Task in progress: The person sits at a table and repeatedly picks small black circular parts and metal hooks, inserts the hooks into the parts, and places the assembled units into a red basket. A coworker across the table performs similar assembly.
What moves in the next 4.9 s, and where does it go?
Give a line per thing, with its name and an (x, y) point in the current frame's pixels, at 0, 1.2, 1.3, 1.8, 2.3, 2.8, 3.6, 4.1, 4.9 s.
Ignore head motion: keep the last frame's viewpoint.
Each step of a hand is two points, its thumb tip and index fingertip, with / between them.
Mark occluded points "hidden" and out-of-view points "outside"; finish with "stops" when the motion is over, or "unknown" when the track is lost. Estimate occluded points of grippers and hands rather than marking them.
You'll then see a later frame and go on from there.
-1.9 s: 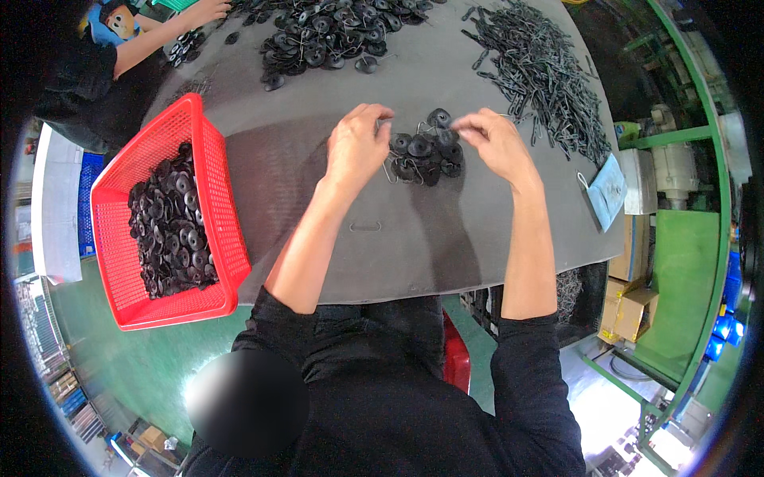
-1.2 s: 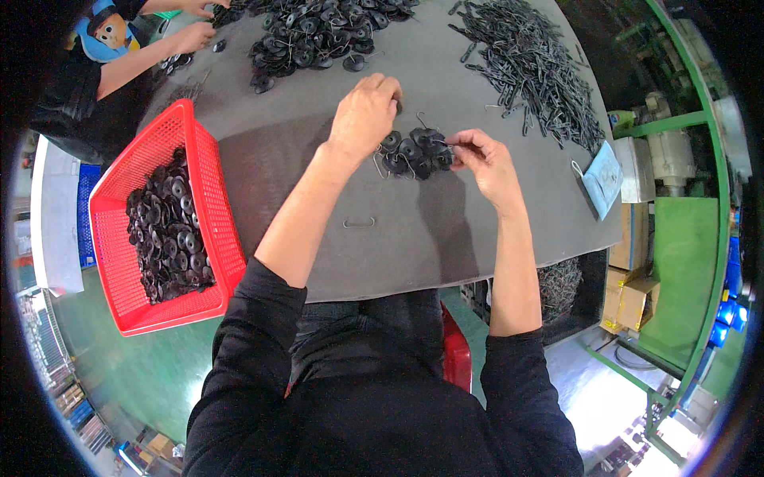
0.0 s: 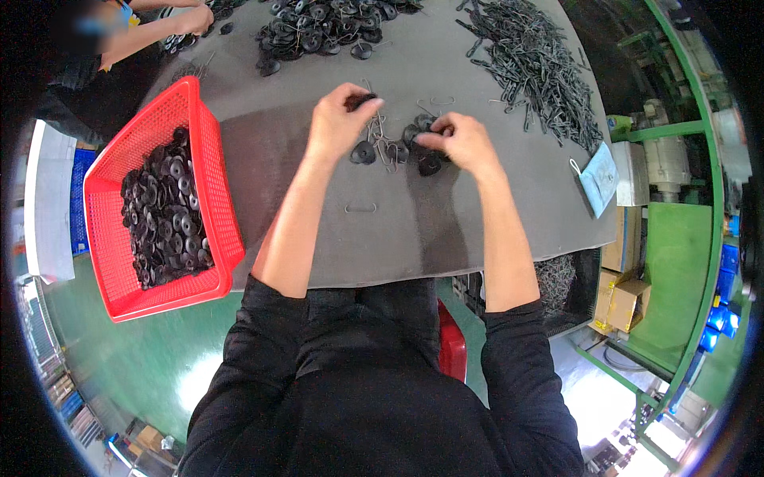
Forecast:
handful of black discs: (362, 101) (398, 124) (364, 141) (404, 153) (418, 157) (411, 159) (366, 140) (327, 165) (305, 222)
handful of black discs: (424, 129) (449, 134) (478, 131) (493, 152) (448, 167) (433, 170) (412, 156) (402, 149) (419, 136)
left hand: (376, 104)/(368, 101) (417, 134)/(403, 124) (392, 114)/(393, 123) (426, 160)/(419, 148) (428, 155)/(418, 156) (415, 145)/(406, 159) (372, 135)/(375, 135) (320, 139)/(335, 145) (314, 201)/(323, 208)
right hand: (426, 138)/(439, 134) (442, 133)/(455, 130) (448, 129)/(460, 128) (487, 127)/(483, 125) (440, 172)/(446, 159) (426, 165)/(431, 162) (422, 149)/(430, 144) (404, 150)/(417, 143) (421, 136)/(431, 127)

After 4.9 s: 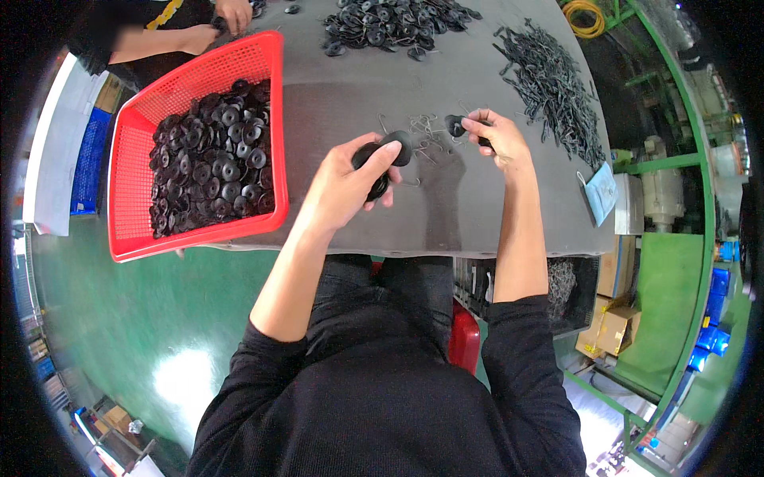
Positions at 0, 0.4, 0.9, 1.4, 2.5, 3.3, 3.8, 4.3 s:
handful of black discs: (377, 165) (214, 159) hidden hidden hidden hidden hidden hidden
left hand: (394, 143)/(394, 157) (225, 149)/(220, 150) (242, 154)/(242, 142) (380, 218)/(362, 175) (349, 107)/(353, 89) (365, 115)/(373, 101) (365, 111)/(367, 93) (321, 25)/(305, 24)
right hand: (462, 126)/(470, 121) (464, 124)/(473, 120) (451, 121)/(459, 115) (242, 128)/(251, 86) (420, 128)/(426, 107) (526, 197)/(537, 183) (556, 249)/(567, 244) (472, 65)/(479, 52)

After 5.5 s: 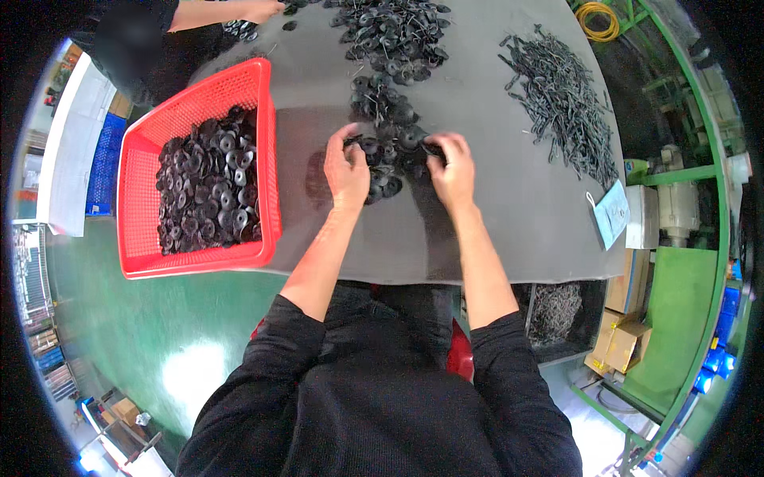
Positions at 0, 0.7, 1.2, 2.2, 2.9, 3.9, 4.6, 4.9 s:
batch of black discs and hooks: (389, 153) (362, 172) (426, 162) stops
handful of black discs: hidden hidden hidden hidden hidden hidden (433, 185) (502, 204)
left hand: (358, 145)/(358, 127) (344, 175)/(349, 156) (349, 175)/(356, 160) (327, 172)/(328, 156) (362, 200)/(354, 178) (402, 177)/(388, 172) (397, 163)/(393, 166) (425, 198)/(413, 180)
right hand: (423, 158)/(425, 140) (400, 104)/(401, 94) (459, 83)/(460, 77) (377, 147)/(381, 142) (432, 132)/(436, 124) (416, 164)/(435, 153) (427, 192)/(442, 186) (504, 180)/(500, 184)

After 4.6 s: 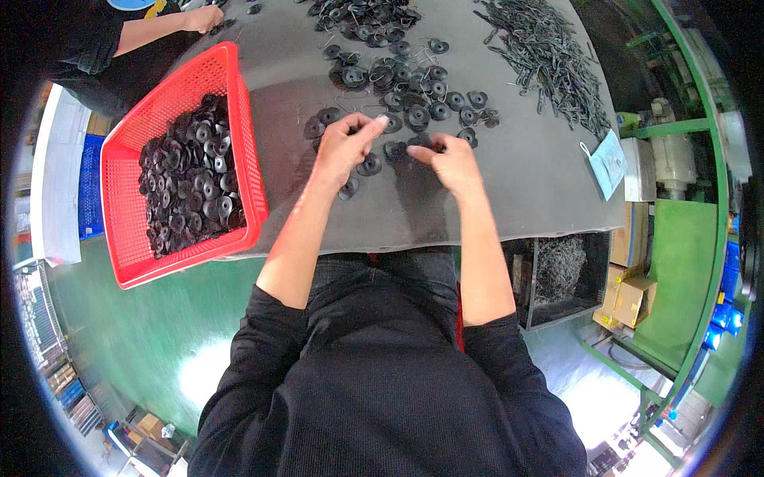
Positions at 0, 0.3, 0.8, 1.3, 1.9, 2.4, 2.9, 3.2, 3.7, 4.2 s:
handful of black discs: (357, 130) (353, 135) (348, 143) (390, 119) (391, 99) (371, 116) (170, 169) hidden hidden hidden
handful of black discs: (421, 145) (496, 158) (497, 141) (503, 114) (489, 106) (479, 130) (195, 118) hidden hidden hidden
left hand: (381, 125)/(377, 130) (415, 160)/(401, 143) (350, 123)/(358, 122) (400, 130)/(385, 117) (397, 101)/(380, 96) (388, 112)/(382, 114) (176, 163)/(165, 160) (224, 145)/(222, 135) (318, 122)/(308, 113) (308, 129)/(306, 127)
right hand: (417, 153)/(431, 146) (495, 133)/(492, 138) (500, 115)/(489, 121) (491, 90)/(486, 89) (481, 99)/(481, 98) (481, 136)/(485, 122) (187, 137)/(197, 100) (321, 105)/(318, 90) (360, 105)/(368, 87) (390, 83)/(386, 83)

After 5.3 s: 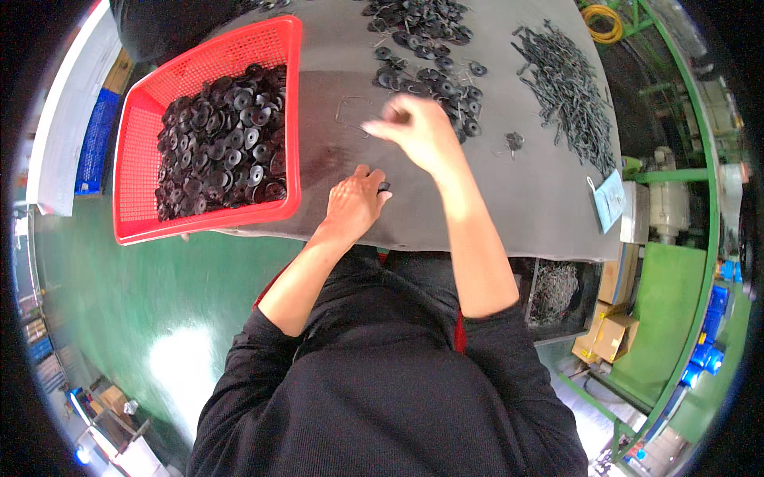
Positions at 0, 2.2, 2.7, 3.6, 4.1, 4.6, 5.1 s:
handful of black discs: (382, 187) (458, 145) (456, 134) (415, 131) (436, 114) (422, 106) (425, 106)
left hand: (389, 197)/(379, 184) (465, 147)/(469, 139) (450, 134)/(455, 121) (411, 118)/(419, 123) (438, 122)/(438, 108) (422, 112)/(425, 95) (437, 113)/(430, 103)
right hand: (363, 134)/(384, 126) (480, 154)/(485, 150) (472, 139)/(474, 137) (455, 116)/(464, 114) (490, 152)/(496, 147) (476, 132)/(481, 131) (499, 137)/(505, 135)

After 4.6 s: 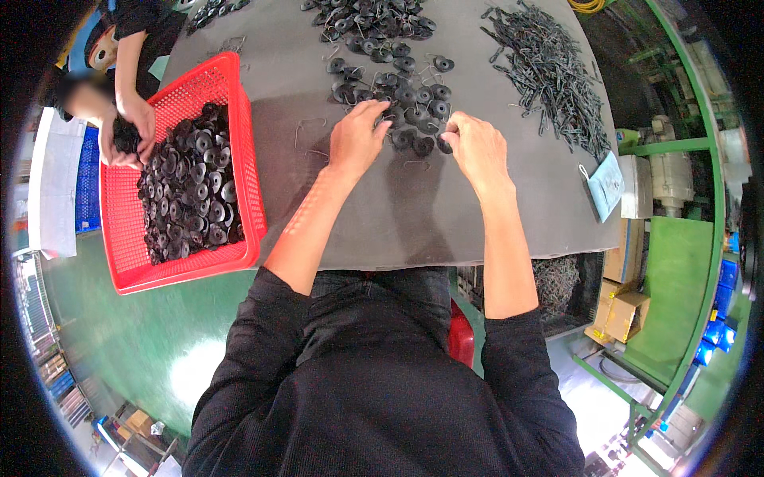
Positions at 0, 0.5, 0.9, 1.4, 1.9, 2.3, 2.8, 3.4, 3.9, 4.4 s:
handful of black discs: (384, 117) (387, 116) (383, 124) (376, 136) (372, 137) (380, 145) (382, 165) (354, 153) (353, 123) hidden
handful of black discs: hidden hidden (455, 146) (433, 156) (414, 153) (410, 154) (403, 175) (416, 152) (469, 156) (441, 144)
left hand: (386, 122)/(386, 104) (400, 122)/(393, 112) (380, 129)/(372, 131) (368, 137)/(364, 141) (367, 135)/(361, 140) (372, 144)/(366, 148) (377, 168)/(372, 164) (350, 139)/(357, 141) (370, 98)/(370, 101) (402, 106)/(394, 98)
right hand: (446, 136)/(452, 134) (469, 142)/(475, 138) (450, 146)/(457, 135) (424, 142)/(423, 139) (387, 156)/(389, 145) (384, 157)/(386, 142) (384, 155)/(379, 153) (395, 151)/(404, 140) (463, 135)/(458, 128) (439, 147)/(451, 147)

